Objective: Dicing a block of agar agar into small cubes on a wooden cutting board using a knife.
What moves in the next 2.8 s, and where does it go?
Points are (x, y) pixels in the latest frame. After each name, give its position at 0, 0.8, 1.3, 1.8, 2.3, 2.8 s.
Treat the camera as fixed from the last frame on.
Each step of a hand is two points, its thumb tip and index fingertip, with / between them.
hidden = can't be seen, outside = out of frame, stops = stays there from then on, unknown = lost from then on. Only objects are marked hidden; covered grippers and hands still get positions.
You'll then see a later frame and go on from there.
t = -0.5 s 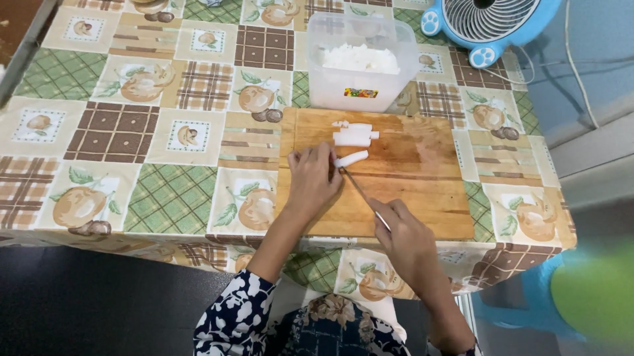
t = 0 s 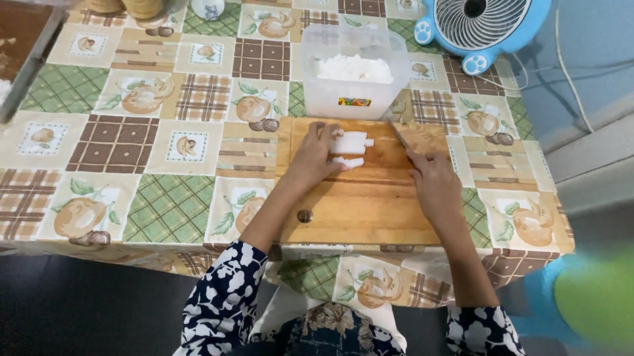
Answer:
steel kitchen knife: (408, 150) (421, 22) stops
bunch of white agar agar cubes: (350, 146) (352, 144) (349, 146) (352, 142) (352, 124) (354, 44)
left hand: (346, 171)/(337, 128) (352, 173)/(334, 132) (349, 172)/(339, 137) (358, 161)/(349, 131) (368, 138)/(358, 116) (362, 62)/(357, 21)
right hand: (413, 170)/(410, 153) (353, 173)/(351, 135) (353, 162)/(346, 139) (346, 148)/(342, 140) (354, 131)/(345, 128) (358, 40)/(351, 35)

